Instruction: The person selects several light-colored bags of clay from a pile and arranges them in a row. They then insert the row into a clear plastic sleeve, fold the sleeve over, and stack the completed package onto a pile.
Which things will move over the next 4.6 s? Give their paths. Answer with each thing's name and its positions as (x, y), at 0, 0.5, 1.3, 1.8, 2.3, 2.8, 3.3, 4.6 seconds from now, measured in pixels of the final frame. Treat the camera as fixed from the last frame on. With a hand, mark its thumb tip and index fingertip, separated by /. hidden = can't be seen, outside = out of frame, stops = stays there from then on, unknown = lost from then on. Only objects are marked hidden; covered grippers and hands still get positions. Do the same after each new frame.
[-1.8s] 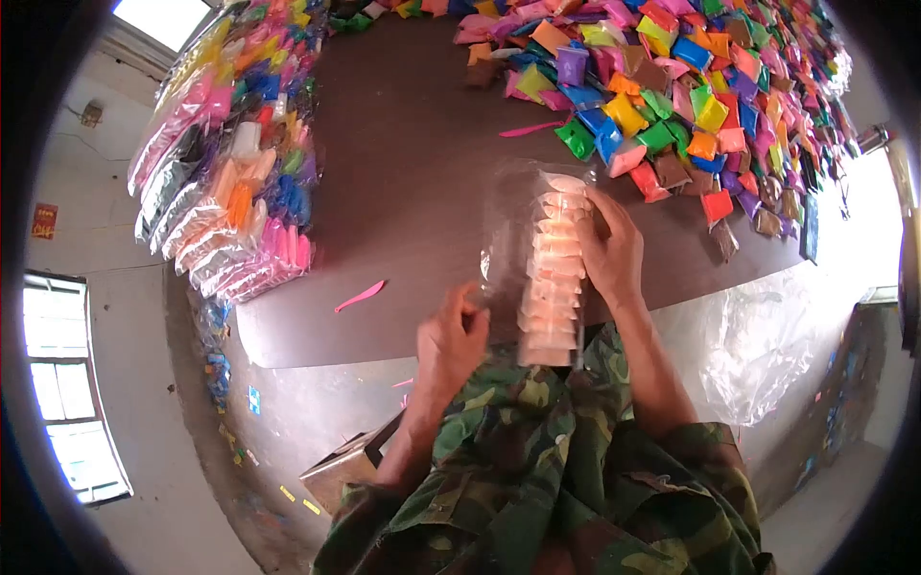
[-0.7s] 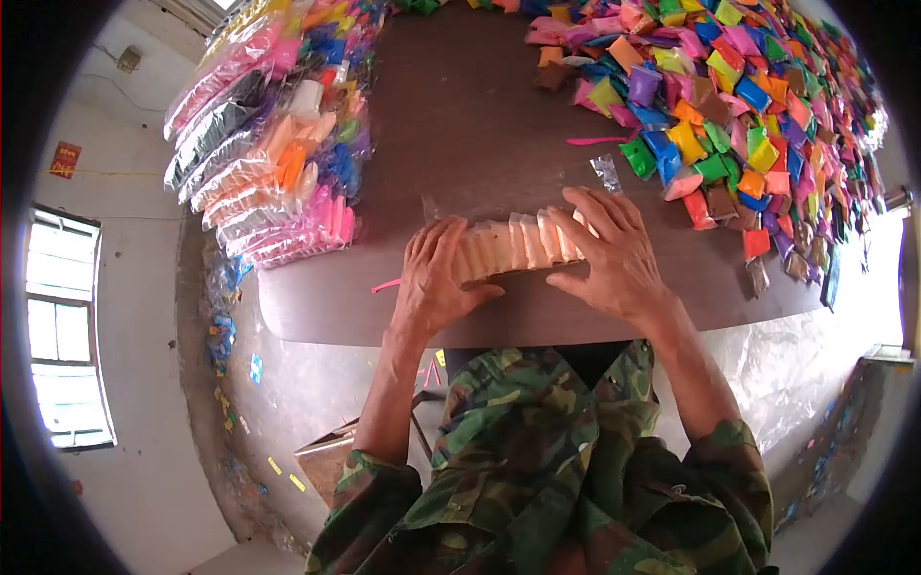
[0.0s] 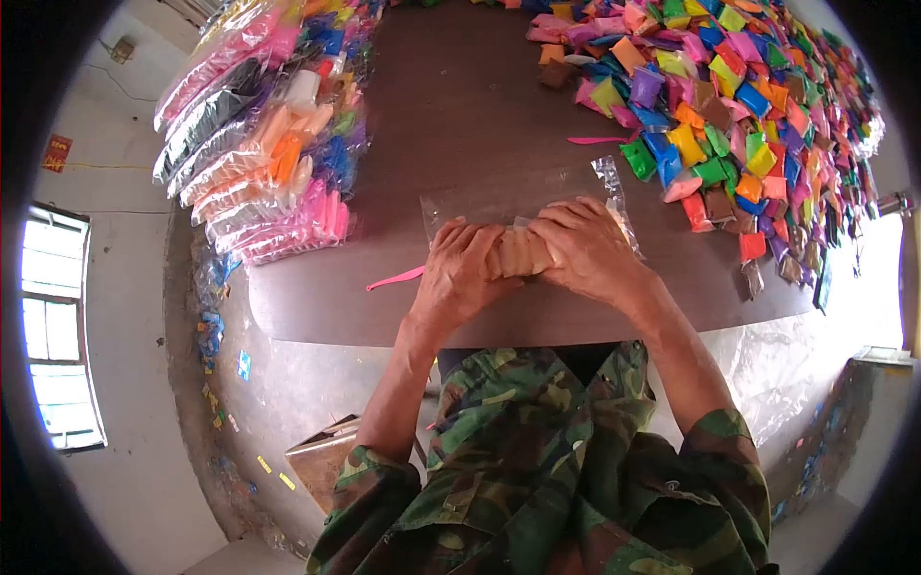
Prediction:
clear plastic sleeve of peach clay packets: (521, 249) (535, 246) (544, 245) (544, 249) (542, 249) (546, 248) (536, 249) (523, 251)
left hand: (514, 288)/(501, 226) (526, 286)/(507, 213) (566, 278)/(555, 207) (602, 264)/(600, 195) (618, 264)/(622, 207) (476, 305)/(457, 238) (496, 295)/(479, 228) (518, 241)/(508, 242)
right hand: (546, 269)/(533, 226) (568, 275)/(576, 189) (603, 265)/(630, 212) (610, 265)/(631, 215) (611, 266)/(633, 214) (607, 262)/(628, 215) (607, 263)/(628, 216) (548, 243)/(547, 225)

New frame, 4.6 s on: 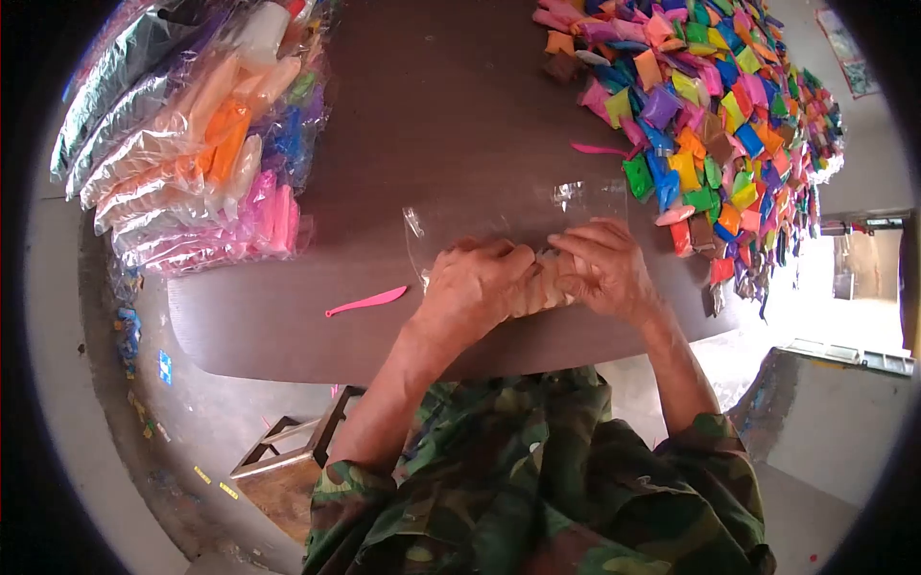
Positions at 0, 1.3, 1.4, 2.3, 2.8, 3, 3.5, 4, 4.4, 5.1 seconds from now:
clear plastic sleeve of peach clay packets: (532, 279) (535, 287) (537, 285) (549, 285) (545, 286) (544, 288) (537, 290) (549, 290) (554, 290) (571, 285)
left hand: (530, 269)/(516, 267) (475, 279)/(474, 270) (472, 278)/(472, 263) (425, 293)/(422, 264) (434, 291)/(432, 280) (441, 294)/(437, 283) (450, 284)/(449, 258) (489, 289)/(489, 273) (521, 276)/(519, 251) (523, 271)/(524, 262)
right hand: (559, 270)/(559, 249) (564, 268)/(567, 262) (565, 267)/(567, 263) (565, 267)/(569, 263) (564, 267)/(569, 262) (565, 270)/(570, 263) (563, 268)/(571, 262) (564, 269)/(568, 266) (565, 273)/(571, 268) (626, 251)/(618, 228)

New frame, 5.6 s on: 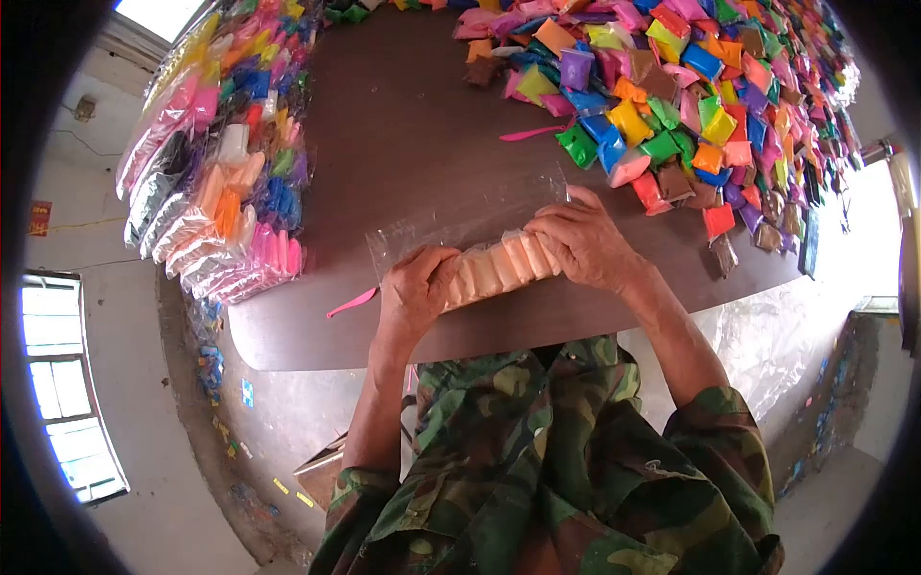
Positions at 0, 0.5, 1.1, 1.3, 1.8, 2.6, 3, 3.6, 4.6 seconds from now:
clear plastic sleeve of peach clay packets: (494, 266) (491, 269) (481, 273) (480, 275) (477, 276) (476, 276) (471, 279) (476, 275) (486, 269)
left hand: (454, 260)/(451, 254) (453, 260)/(452, 255) (452, 260)/(453, 254) (446, 261)/(447, 254) (436, 272)/(438, 260) (430, 292)/(418, 265) (430, 317)/(382, 276) (447, 312)/(409, 270) (468, 301)/(447, 265)
right hand: (546, 237)/(532, 228) (513, 251)/(508, 241) (489, 253)/(481, 239) (486, 262)/(482, 251) (490, 260)/(480, 250) (468, 315)/(454, 270) (469, 310)/(451, 268) (472, 310)/(454, 266) (544, 294)/(541, 237)

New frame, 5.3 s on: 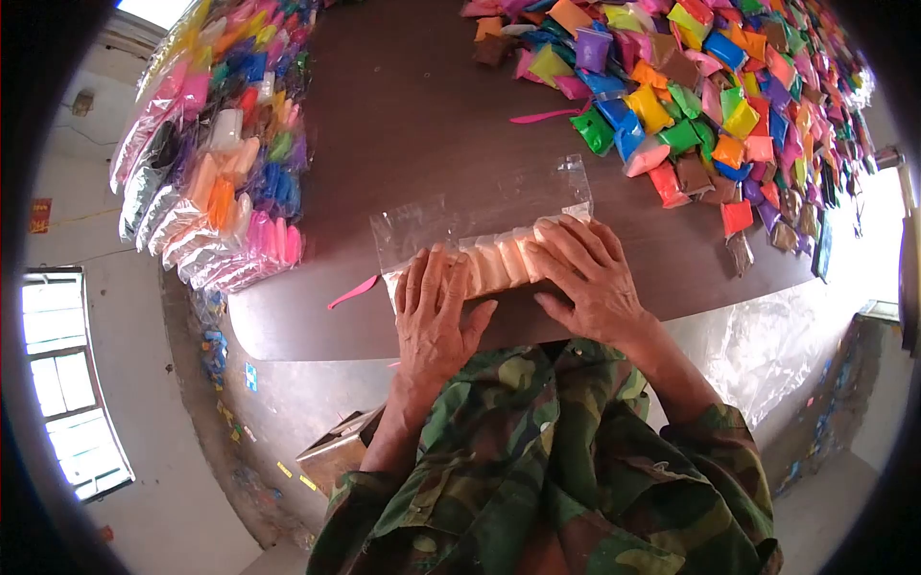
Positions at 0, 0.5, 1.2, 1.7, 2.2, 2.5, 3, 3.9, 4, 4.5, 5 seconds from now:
left hand: (486, 302)/(462, 259) (492, 300)/(463, 257) (399, 326)/(390, 322) (402, 320)/(394, 316) (375, 289)/(370, 271) (372, 272)/(371, 258) (382, 235)/(379, 216) (386, 294)/(384, 291) (388, 296)/(387, 294) (393, 315)/(397, 309) (396, 315)/(400, 306)
right hand: (548, 295)/(532, 246) (548, 290)/(532, 247) (544, 278)/(532, 246) (546, 278)/(533, 246) (545, 278)/(531, 246) (546, 278)/(533, 247) (547, 278)/(535, 249) (548, 276)/(535, 249) (549, 278)/(533, 248) (554, 276)/(538, 243) (570, 257)/(574, 204)

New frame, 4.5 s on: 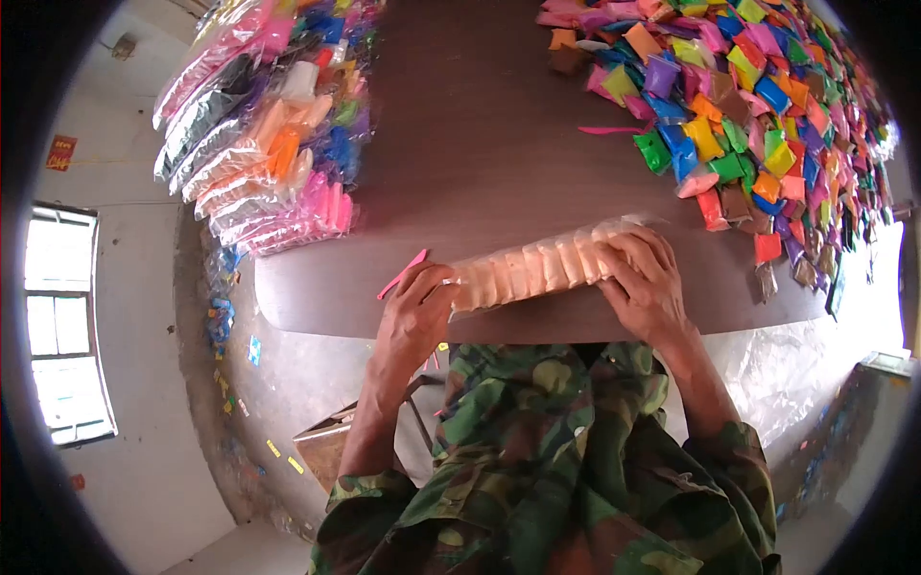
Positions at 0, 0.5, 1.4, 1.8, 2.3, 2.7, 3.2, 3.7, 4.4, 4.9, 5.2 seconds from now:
clear plastic sleeve of peach clay packets: (544, 266) (555, 265) (556, 264) (562, 262) (559, 266) (559, 275) (559, 278) (561, 279) (566, 282) (555, 285) (552, 286)
left hand: (445, 297)/(454, 291) (450, 297)/(458, 287) (483, 279)/(474, 242) (537, 255)/(528, 235) (527, 280)/(552, 252) (538, 294)/(555, 265) (568, 316)/(564, 277) (561, 310)/(566, 284) (549, 323)/(581, 289) (535, 321)/(536, 294) (495, 328)/(489, 299)
right hand: (608, 279)/(602, 244) (627, 261)/(641, 212) (634, 244)/(638, 239) (633, 246)/(643, 240) (634, 243)/(640, 236) (638, 242)/(645, 238) (639, 244)/(647, 240) (659, 276)/(659, 263) (644, 280)/(642, 248) (610, 299)/(594, 273) (608, 297)/(593, 274)

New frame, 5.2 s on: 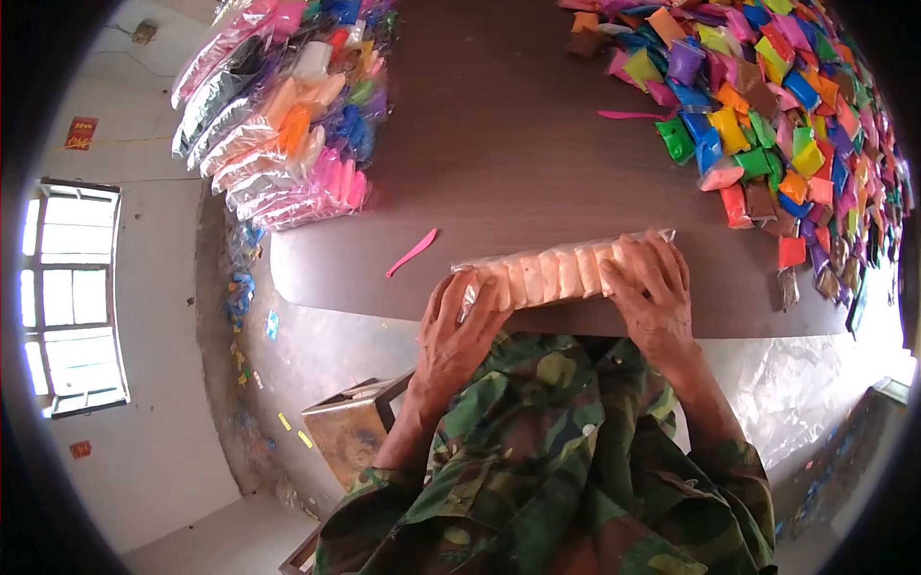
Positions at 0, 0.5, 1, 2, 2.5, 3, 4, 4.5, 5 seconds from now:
clear plastic sleeve of peach clay packets: (561, 273) (562, 273) (563, 274) (560, 277) (559, 278) (562, 274) (572, 273) (583, 268) (580, 271)
left hand: (501, 313)/(494, 283) (485, 315)/(474, 289) (566, 320)/(560, 281) (444, 272)/(450, 255) (438, 277)/(446, 257) (445, 271)/(451, 262) (468, 282)/(463, 257) (569, 317)/(576, 282) (608, 320)/(625, 278)
right hand: (620, 289)/(605, 263) (616, 289)/(606, 264) (617, 288)/(608, 264) (615, 288)/(605, 265) (617, 288)/(610, 264) (617, 288)/(608, 262) (625, 294)/(637, 254) (674, 285)/(691, 254) (682, 249)/(679, 230)

